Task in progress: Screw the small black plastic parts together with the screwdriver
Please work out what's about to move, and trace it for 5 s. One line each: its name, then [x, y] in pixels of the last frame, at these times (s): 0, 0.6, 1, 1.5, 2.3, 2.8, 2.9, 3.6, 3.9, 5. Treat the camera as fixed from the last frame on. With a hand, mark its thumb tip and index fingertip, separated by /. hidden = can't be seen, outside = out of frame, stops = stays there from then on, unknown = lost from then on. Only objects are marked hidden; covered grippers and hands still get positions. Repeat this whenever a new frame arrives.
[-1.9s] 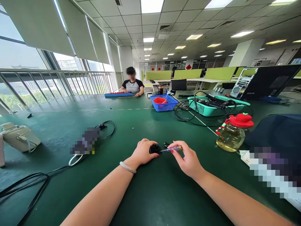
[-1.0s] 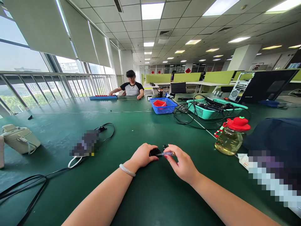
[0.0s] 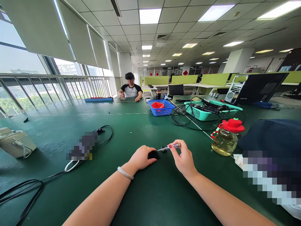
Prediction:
screwdriver with clear handle: [170, 148] [169, 147] [169, 147] [177, 143] [180, 143] [174, 147] [175, 147] [175, 147] [177, 147] [176, 149]
black plastic bracket: [153, 155] [154, 155] [154, 154] [155, 156] [153, 155] [154, 156] [155, 157] [155, 156] [136, 173] [61, 188]
left hand: [156, 160]/[157, 152] [157, 160]/[158, 152] [156, 157]/[158, 148] [147, 151]/[148, 150] [155, 156]/[158, 150] [159, 159]/[159, 149] [159, 161]/[161, 151] [158, 158]/[157, 153] [139, 177]/[141, 171] [59, 174]/[65, 167]
right hand: [171, 145]/[173, 145] [169, 145]/[171, 145] [170, 145]/[172, 145] [179, 140]/[181, 141] [182, 139]/[184, 141] [175, 144]/[176, 144] [177, 143]/[178, 143] [177, 141]/[179, 141] [179, 141]/[180, 141] [177, 142]/[179, 141]

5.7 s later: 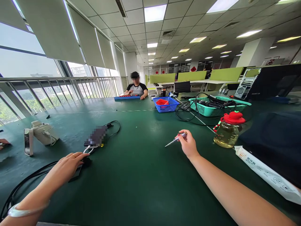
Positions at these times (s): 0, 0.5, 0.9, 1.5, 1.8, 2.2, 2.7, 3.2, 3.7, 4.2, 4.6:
black plastic bracket: [83, 165] [85, 162] [85, 162] [85, 162] [84, 161] [84, 161] [84, 160] [85, 161] [83, 167] [83, 167] [88, 161]
left hand: [84, 159]/[89, 155] [81, 157]/[85, 150] [82, 153]/[81, 154] [86, 152]/[83, 155] [89, 154]/[85, 158] [88, 153]/[84, 158] [91, 154]/[86, 157] [92, 157]/[88, 159] [83, 163]/[76, 158] [73, 170]/[74, 165] [89, 160]/[90, 155]

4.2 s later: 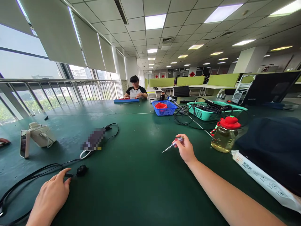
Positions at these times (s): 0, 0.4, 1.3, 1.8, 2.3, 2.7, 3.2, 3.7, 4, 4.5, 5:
screwdriver with clear handle: [174, 145] [173, 146] [173, 146] [173, 146] [164, 157] [167, 156] [162, 156] [159, 155] [159, 154] [157, 158] [157, 157]
black plastic bracket: [79, 171] [85, 165] [87, 164] [88, 165] [149, 146] [152, 145] stops
left hand: [69, 174]/[70, 169] [86, 164]/[87, 158] [88, 166]/[88, 161] [88, 166]/[91, 160] [148, 150]/[152, 144] [152, 148]/[154, 137] [153, 149]/[152, 144] stops
right hand: [175, 138]/[176, 138] [175, 139]/[176, 138] [174, 139]/[175, 138] [175, 139]/[176, 137] [163, 157]/[157, 152] [165, 155]/[162, 156] [163, 160]/[159, 162] [161, 161]/[157, 163] [161, 160]/[157, 162] [155, 164]/[154, 161] [154, 160]/[155, 158]

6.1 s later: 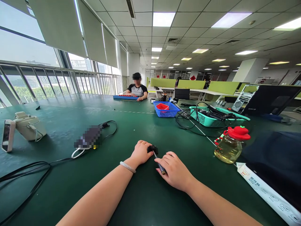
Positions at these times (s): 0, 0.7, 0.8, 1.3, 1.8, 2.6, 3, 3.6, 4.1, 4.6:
screwdriver with clear handle: [159, 163] [160, 160] [161, 161] [160, 163] [160, 161] [159, 161] [160, 160] [160, 160] [156, 165] [152, 167]
right hand: [158, 167]/[155, 161] [160, 162]/[157, 158] [160, 163]/[156, 160] [164, 169]/[157, 169] [159, 167]/[156, 164] [162, 166]/[156, 164] [161, 165]/[156, 161] [160, 164]/[157, 160] [156, 172]/[154, 168] [149, 174]/[150, 169]

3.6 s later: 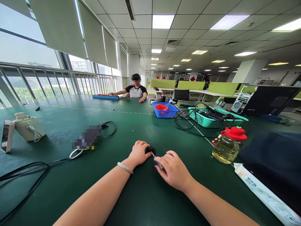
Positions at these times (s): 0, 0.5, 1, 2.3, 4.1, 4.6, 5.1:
screwdriver with clear handle: [157, 161] [154, 166] [149, 168] [152, 167] hidden hidden [195, 154]
right hand: [157, 164]/[154, 161] [154, 173]/[152, 169] [147, 175]/[147, 169] [149, 175]/[150, 170] unknown

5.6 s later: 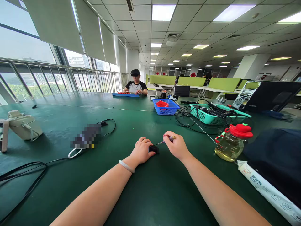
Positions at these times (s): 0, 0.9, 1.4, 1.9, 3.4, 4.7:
screwdriver with clear handle: [167, 140] [166, 138] [160, 131] [163, 134] [162, 137] [162, 137]
right hand: [164, 135]/[166, 142] [165, 132]/[168, 135] [156, 126]/[158, 117] [166, 127]/[167, 121] [165, 130]/[166, 127] [164, 131]/[166, 127]

